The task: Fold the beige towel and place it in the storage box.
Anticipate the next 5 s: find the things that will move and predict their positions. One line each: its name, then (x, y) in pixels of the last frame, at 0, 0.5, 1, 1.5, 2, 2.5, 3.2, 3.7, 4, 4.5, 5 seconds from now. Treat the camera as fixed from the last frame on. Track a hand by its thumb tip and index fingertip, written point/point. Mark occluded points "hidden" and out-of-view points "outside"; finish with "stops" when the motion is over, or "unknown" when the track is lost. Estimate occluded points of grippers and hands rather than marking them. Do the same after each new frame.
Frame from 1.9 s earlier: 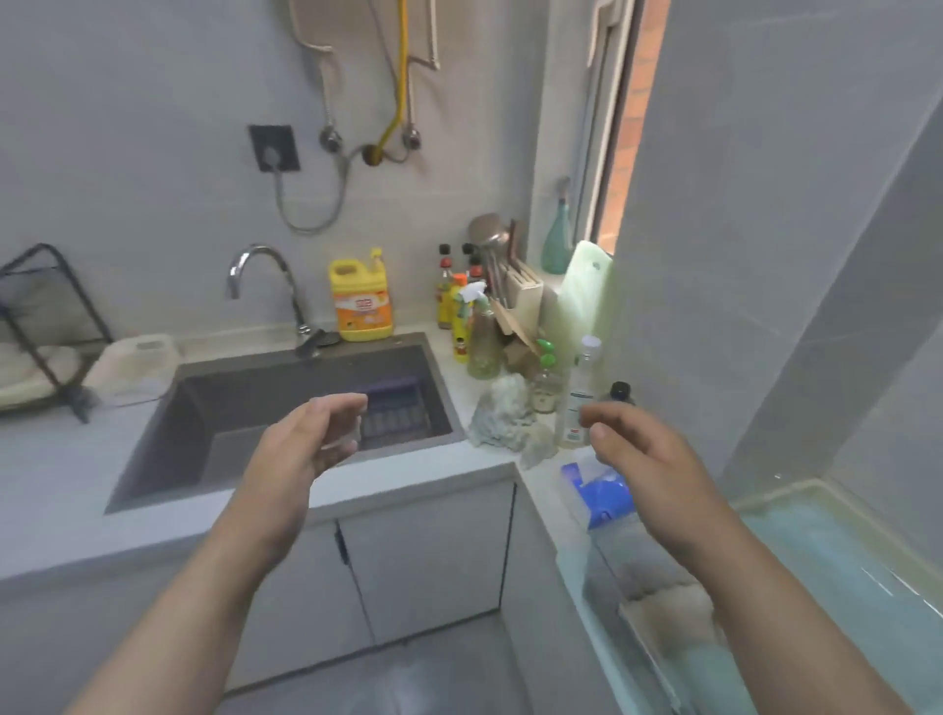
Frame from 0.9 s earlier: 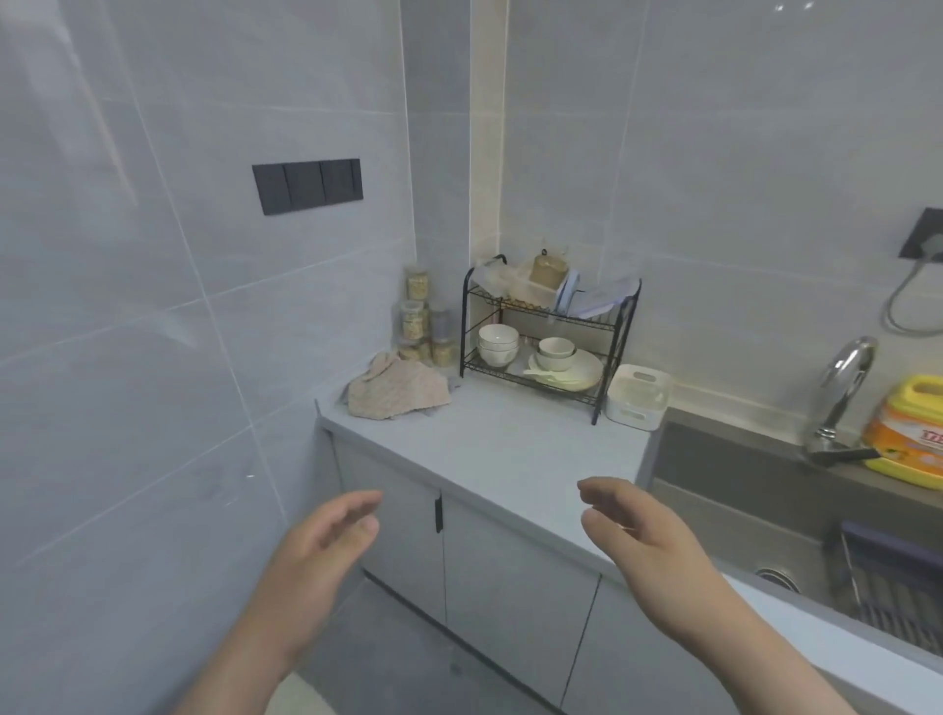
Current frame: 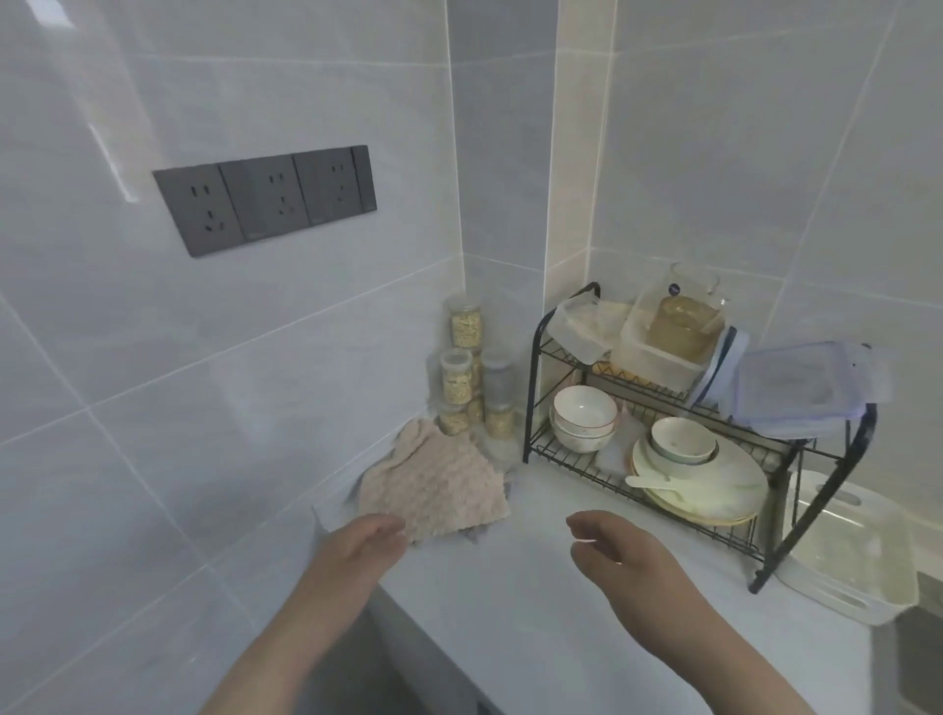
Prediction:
beige textured towel: (435, 484) (435, 484) (436, 473) (447, 469) (439, 474) (560, 623) (572, 633) (593, 614) (594, 615) (571, 635) (559, 650)
left hand: (412, 541)/(411, 525) (430, 522)/(433, 490) (413, 493)/(424, 493) (392, 484)/(397, 481) (353, 429)/(362, 421) (517, 512)/(516, 500) (523, 629)/(552, 577) (554, 500)/(564, 508) (545, 499)/(549, 506) (498, 546)/(502, 555) (464, 600)/(462, 604)
right hand: (576, 541)/(562, 517) (479, 487)/(479, 474) (466, 513)/(467, 511) (500, 493)/(484, 489) (515, 489)/(503, 481) (673, 609)/(667, 595) (586, 676)/(637, 621) (699, 597)/(701, 606) (695, 583)/(697, 589) (668, 712)/(660, 687) outside

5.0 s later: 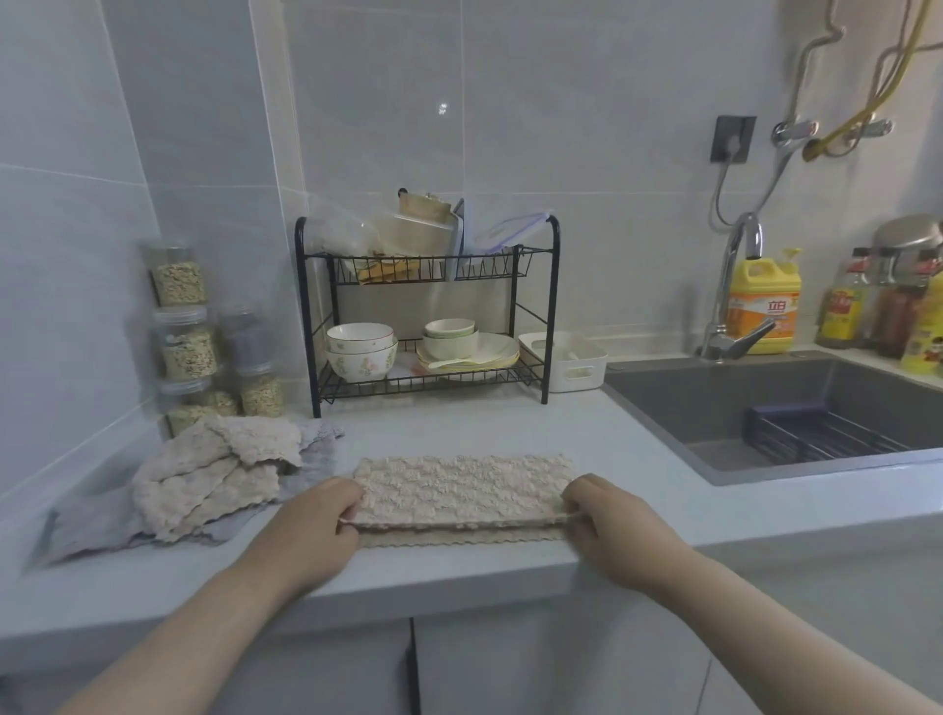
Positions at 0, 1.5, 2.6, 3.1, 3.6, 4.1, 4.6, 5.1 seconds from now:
beige textured towel: (464, 498) (482, 496) (428, 510) (431, 500) (431, 500) (419, 501) (464, 465) (472, 468)
left hand: (339, 526)/(341, 522) (484, 502)/(461, 455) (352, 489)/(365, 460) (375, 470)/(358, 498) (403, 464)/(383, 464) (386, 468)/(364, 440) (430, 453)/(420, 444) (460, 476)/(451, 453)
right hand: (581, 518)/(571, 516) (548, 474)/(547, 463) (403, 444)/(402, 410) (475, 466)/(465, 460) (476, 461)/(459, 463) (447, 484)/(471, 471) (490, 463)/(497, 442) (488, 460)/(482, 450)

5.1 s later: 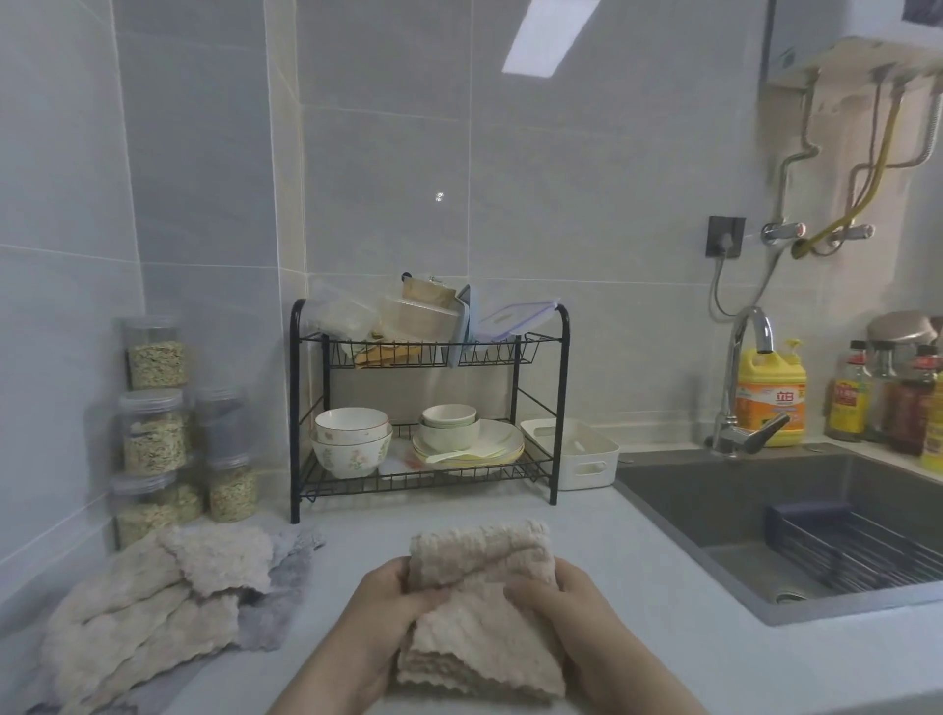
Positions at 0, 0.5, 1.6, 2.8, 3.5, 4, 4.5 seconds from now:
beige textured towel: (482, 607) (484, 595) (486, 596) (479, 584) (473, 580) (490, 486) (880, 281)
left hand: (468, 620)/(455, 583) (465, 607)/(460, 570) (439, 598)/(447, 570) (453, 610)/(441, 572) (445, 592)/(432, 558) (459, 507)/(453, 479) (850, 308)/(829, 287)
right hand: (503, 599)/(493, 581) (511, 587)/(502, 559) (541, 618)/(519, 586) (516, 599)/(517, 558) (519, 582)/(510, 545) (542, 495)/(522, 462) outside

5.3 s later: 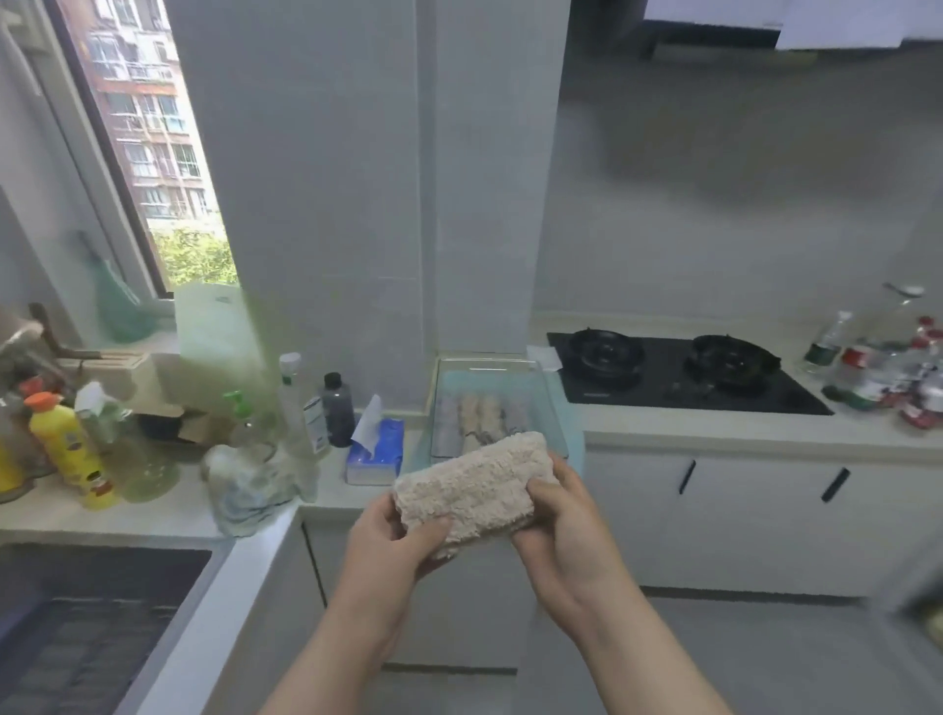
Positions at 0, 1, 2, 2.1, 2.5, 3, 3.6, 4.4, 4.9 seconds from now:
beige textured towel: (474, 491) (494, 452) (491, 456) (491, 456) (498, 451) (498, 451) (498, 451) hidden hidden
left hand: (459, 526)/(440, 486) (440, 401)/(443, 390) unknown
right hand: (522, 485)/(514, 451) (503, 443)/(491, 445) unknown

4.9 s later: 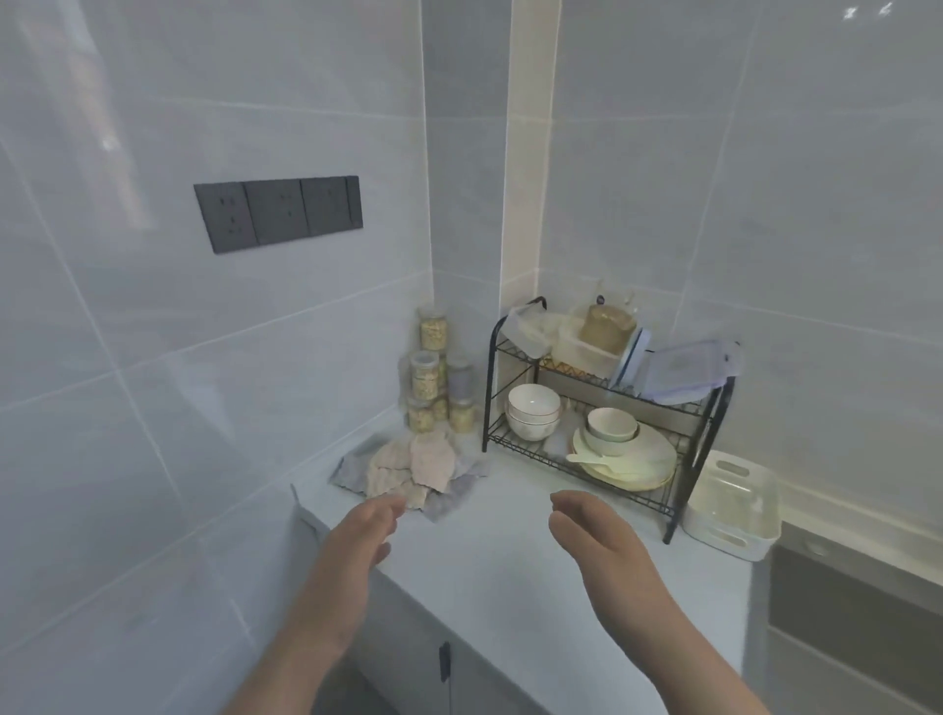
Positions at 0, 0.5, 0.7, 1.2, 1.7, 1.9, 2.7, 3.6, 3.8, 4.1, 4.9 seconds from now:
beige textured towel: (413, 466) (413, 466) (413, 466) (408, 465) (413, 455) (413, 462) (502, 494) (508, 576) (509, 576) (533, 574) (503, 583)
left hand: (381, 512)/(411, 497) (383, 414)/(399, 423) (386, 410)/(398, 415) (406, 436)/(411, 437) (427, 438)/(435, 433) (423, 441)/(420, 431) (471, 399)/(467, 409) (463, 569)/(487, 527) (478, 540)/(493, 526) (511, 485)/(514, 487) (464, 503)/(467, 512)
right hand: (555, 513)/(547, 494) (478, 425)/(477, 417) (455, 425)/(458, 422) (441, 450)/(439, 459) (442, 423)/(437, 421) (451, 433)/(467, 441) (583, 463)/(585, 462) (545, 605)/(572, 577) (560, 589)/(577, 576) (619, 549)/(622, 549) (595, 604)/(585, 593)

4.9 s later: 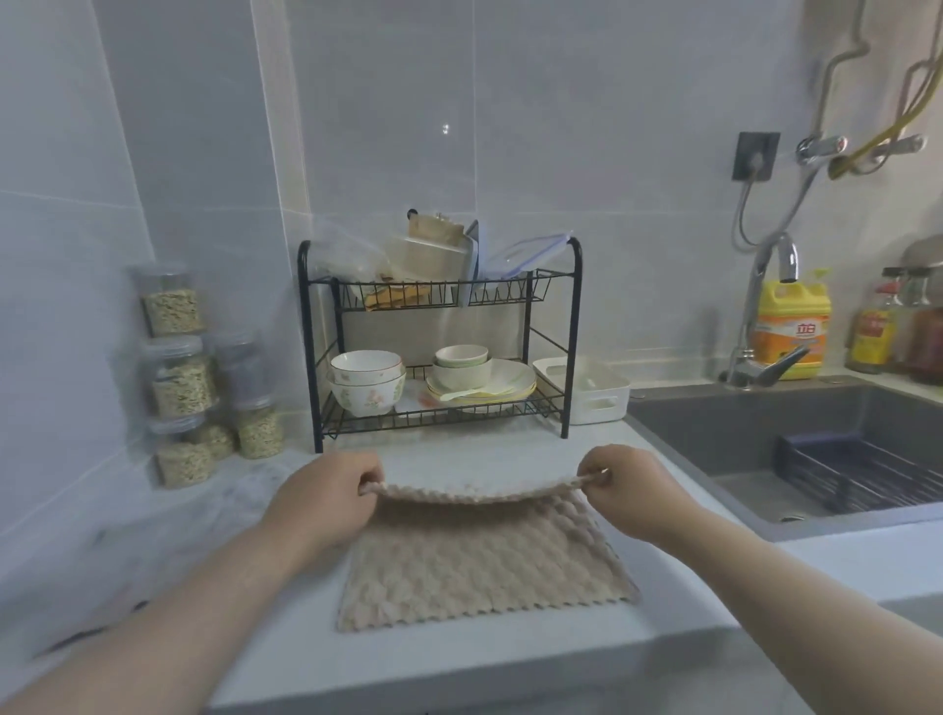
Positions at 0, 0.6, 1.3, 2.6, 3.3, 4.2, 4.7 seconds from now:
beige textured towel: (483, 545) (477, 565) (476, 567) (482, 551) (443, 572) (426, 567) (434, 566)
left hand: (364, 483)/(377, 491) (354, 595)/(358, 590) (428, 600)/(421, 525) (411, 561)/(399, 508) (349, 561)/(354, 537) (394, 566)/(393, 500) (400, 562)/(375, 526)
right hand: (598, 480)/(578, 481) (624, 583)/(618, 574) (541, 563)/(550, 522) (583, 464)/(571, 430) (451, 473)/(442, 444) (452, 542)/(464, 497) (466, 552)/(504, 557)

